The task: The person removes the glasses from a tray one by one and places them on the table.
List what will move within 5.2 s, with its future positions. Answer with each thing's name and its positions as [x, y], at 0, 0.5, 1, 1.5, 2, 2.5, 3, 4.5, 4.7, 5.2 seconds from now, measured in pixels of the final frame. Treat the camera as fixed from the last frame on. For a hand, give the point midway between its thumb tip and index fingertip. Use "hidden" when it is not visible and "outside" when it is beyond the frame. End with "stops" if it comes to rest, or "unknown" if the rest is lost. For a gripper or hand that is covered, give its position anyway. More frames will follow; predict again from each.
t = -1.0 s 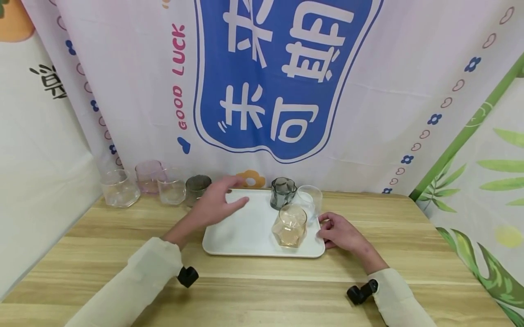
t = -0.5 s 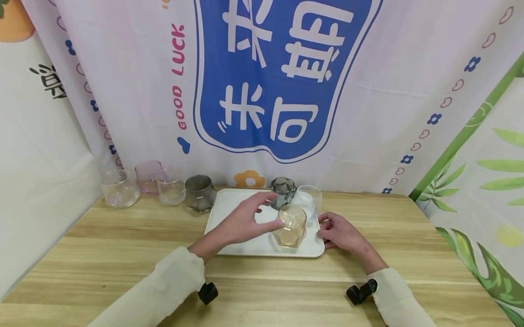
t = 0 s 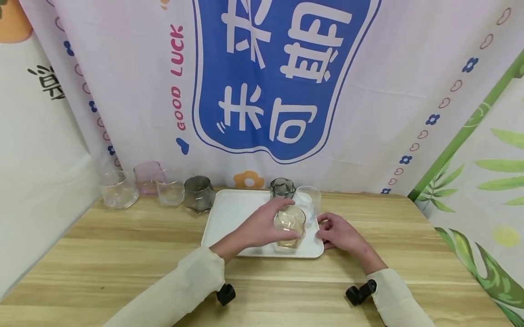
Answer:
amber faceted glass: [288, 226] [289, 227] [288, 228] [281, 225] [260, 222] [231, 218] [201, 214] [135, 207] stops
left hand: [290, 217] [292, 219] [292, 219] [284, 216] [262, 213] [232, 210] [200, 208] [135, 196] stops

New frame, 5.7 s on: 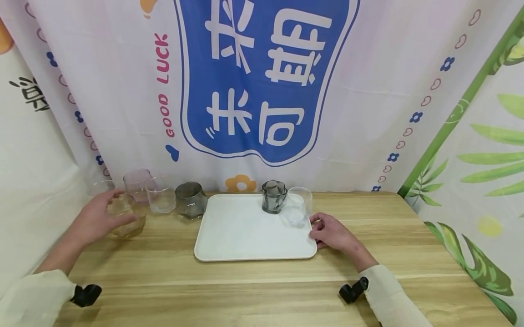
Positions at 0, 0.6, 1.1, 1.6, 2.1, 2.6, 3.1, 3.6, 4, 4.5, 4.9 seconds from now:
smoky gray twisted glass: [274, 197] [274, 197] [274, 197] [274, 197] [275, 197] [275, 197] [274, 198] [274, 198] [272, 201] [268, 205] [261, 209]
left hand: [125, 202] [179, 191] [247, 201] [260, 195] [268, 191] [269, 191] [268, 193] [269, 194] [268, 196] [265, 199] [259, 203]

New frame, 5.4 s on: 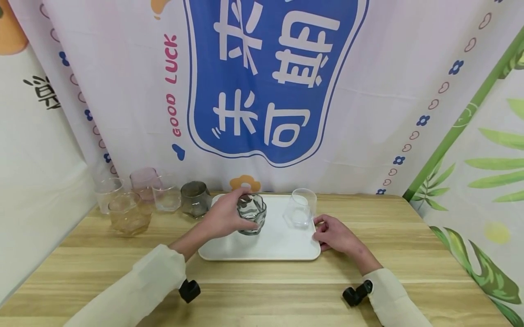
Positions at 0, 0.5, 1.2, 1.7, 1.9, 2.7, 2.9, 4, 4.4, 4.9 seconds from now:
smoky gray twisted glass: [251, 214] [227, 219] [192, 228] [168, 228] [160, 227] [153, 226] [152, 227] stops
left hand: [248, 209] [225, 215] [193, 223] [168, 223] [160, 220] [154, 218] [154, 219] [151, 221] [154, 220] [189, 213]

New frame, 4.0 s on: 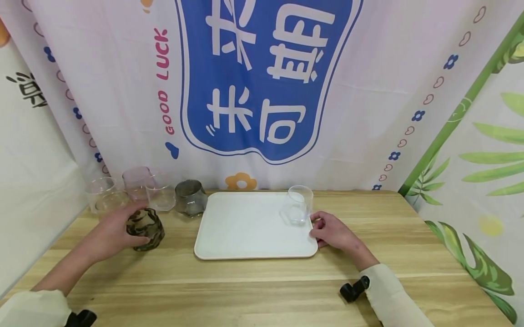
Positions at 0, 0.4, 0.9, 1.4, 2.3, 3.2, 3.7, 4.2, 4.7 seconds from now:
clear faceted glass: [297, 205] [297, 205] [297, 205] [297, 205] [297, 205] [298, 205] [297, 206] [292, 211] [275, 218]
left hand: [144, 221] [147, 220] [184, 213] [244, 215] [289, 200] [293, 196] [293, 199] [288, 202] [270, 207]

